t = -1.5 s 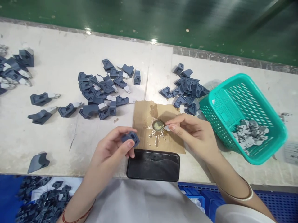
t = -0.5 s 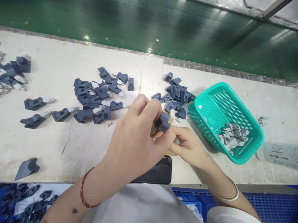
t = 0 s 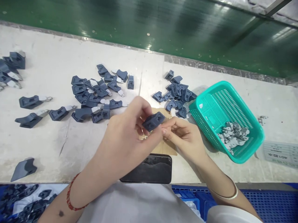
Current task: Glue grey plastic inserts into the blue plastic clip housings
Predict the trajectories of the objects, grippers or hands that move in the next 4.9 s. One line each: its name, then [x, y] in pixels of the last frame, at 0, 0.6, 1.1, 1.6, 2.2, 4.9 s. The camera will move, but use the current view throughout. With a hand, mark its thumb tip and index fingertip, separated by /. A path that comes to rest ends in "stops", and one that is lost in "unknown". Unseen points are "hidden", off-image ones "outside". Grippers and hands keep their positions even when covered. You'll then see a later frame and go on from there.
blue plastic clip housing: [153, 121] [132, 137] [140, 139] [141, 141] [141, 141] outside
grey plastic insert: hidden [155, 130] [160, 133] [151, 140] [151, 140] [21, 141]
blue plastic clip housing: [24, 168] [24, 168] [24, 168] [24, 168] [24, 168] [103, 148]
left hand: [157, 127]/[152, 120] [133, 143]/[141, 134] [139, 141]/[144, 138] [143, 142]/[144, 142] [143, 142]/[143, 146] [112, 147]/[110, 142]
right hand: [160, 130]/[161, 132] [153, 130]/[152, 134] [158, 125]/[159, 131] [150, 131]/[152, 137] [150, 131]/[153, 138] [204, 119]/[206, 119]

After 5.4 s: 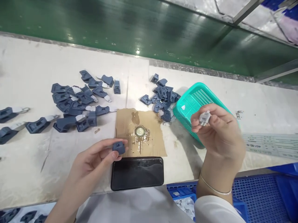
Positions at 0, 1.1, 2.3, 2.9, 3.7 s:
blue plastic clip housing: [119, 148] [125, 148] [126, 147] [124, 154] hidden
grey plastic insert: [204, 118] [138, 132] [133, 143] [132, 148] hidden
pile of assembled blue and grey clips: [83, 102] [83, 102] [83, 102] [83, 102] [78, 112]
left hand: [120, 146]/[123, 143] [132, 151]/[127, 143] [131, 149]/[131, 142] [129, 152]/[129, 146] [58, 149]/outside
right hand: [208, 115]/[198, 112] [141, 136]/[138, 138] [133, 142]/[133, 145] [130, 150]/[138, 154] [100, 135]/[85, 85]

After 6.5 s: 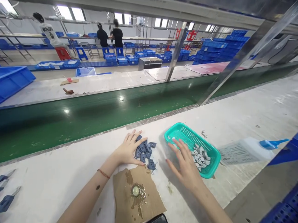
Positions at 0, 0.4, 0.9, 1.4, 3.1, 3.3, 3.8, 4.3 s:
small pile of blue clip housings: [145, 151] [146, 143] [148, 143] [155, 140] [154, 137] stops
teal basket of grey inserts: [193, 149] [193, 149] [193, 149] [193, 149] [193, 149] [193, 149] [194, 146] [197, 161]
blue clip with grey insert: [151, 165] [155, 160] [161, 159] [177, 155] [148, 161] [138, 182] [64, 188] hidden
blue clip with grey insert: hidden hidden hidden hidden [107, 182] [127, 181] [55, 198] hidden
left hand: [145, 167]/[147, 139] [142, 152]/[145, 135] [148, 153]/[150, 136] [160, 150]/[157, 131] [111, 172]/[117, 172] [134, 172]/[141, 166] [74, 184]/[71, 175] [89, 178]/[83, 159]
right hand: [168, 159]/[167, 145] [154, 164]/[156, 153] [161, 162]/[161, 156] [177, 160]/[179, 154] [155, 162]/[152, 152] [148, 179]/[141, 168] [179, 154]/[181, 147] [192, 179]/[186, 176]

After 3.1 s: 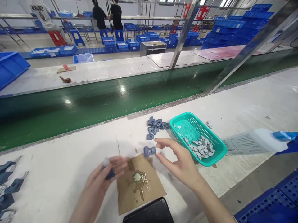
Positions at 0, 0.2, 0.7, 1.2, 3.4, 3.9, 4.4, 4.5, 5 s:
small pile of blue clip housings: [156, 126] [156, 126] [156, 126] [156, 126] [198, 118] hidden hidden hidden hidden
teal basket of grey inserts: [198, 138] [198, 138] [199, 137] [200, 151] hidden [169, 153] hidden hidden hidden
blue clip with grey insert: [150, 151] [141, 172] [69, 174] hidden hidden hidden hidden hidden hidden
blue clip with grey insert: [109, 170] [129, 170] [60, 183] hidden hidden hidden hidden hidden hidden
left hand: [113, 161]/[119, 160] [136, 162]/[143, 156] [77, 171]/[74, 162] [92, 165]/[85, 148] [199, 130]/[194, 108] outside outside outside outside
right hand: [158, 152]/[154, 142] [150, 169]/[143, 158] [182, 144]/[184, 137] [193, 168]/[187, 165] unknown

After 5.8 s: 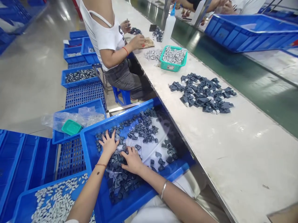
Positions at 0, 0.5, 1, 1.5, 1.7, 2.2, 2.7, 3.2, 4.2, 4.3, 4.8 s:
handful of blue clip housings: hidden hidden hidden hidden hidden hidden hidden hidden [128, 162] [128, 162] [121, 158]
heap of loose blue clip housings: [125, 158] [125, 159] [129, 159] [131, 158] [132, 150] [132, 150] [131, 147] [128, 142] [129, 142] [130, 142] [134, 138]
left hand: [118, 139]/[114, 133] [132, 144]/[130, 138] [129, 138]/[127, 133] [143, 137]/[142, 132] [164, 140]/[165, 134] [168, 137]/[170, 132] [167, 137]/[170, 132] unknown
right hand: [121, 163]/[122, 154] [131, 174]/[128, 168] [142, 141]/[143, 135] [156, 145]/[158, 139] [170, 137]/[174, 134] [161, 153]/[162, 147] [163, 140]/[164, 138] [143, 161]/[147, 154] [131, 160]/[135, 148] [131, 160]/[135, 148] [122, 160]/[123, 153]

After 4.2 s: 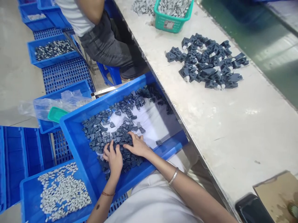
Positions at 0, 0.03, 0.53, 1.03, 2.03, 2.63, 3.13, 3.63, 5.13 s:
handful of blue clip housings: [122, 146] [122, 146] [114, 143] [114, 140] [236, 135] [241, 139] stops
heap of loose blue clip housings: [116, 130] [117, 130] [121, 125] [121, 125] [121, 125] [117, 132] [120, 139] [119, 137] [118, 137]
left hand: [118, 144]/[113, 141] [118, 144]/[113, 141] [113, 140]/[109, 139] [112, 135]/[114, 133] [238, 117]/[238, 115] [118, 142]/[112, 133] [110, 129]/[107, 123] [115, 127]/[114, 119] [119, 142]/[116, 135]
right hand: [123, 145]/[128, 133] [123, 145]/[127, 133] [113, 147]/[114, 139] [112, 150]/[112, 132] [284, 149]/[292, 141] [148, 130]/[151, 126] [150, 128]/[153, 123] [116, 150]/[116, 141] [130, 150]/[131, 139]

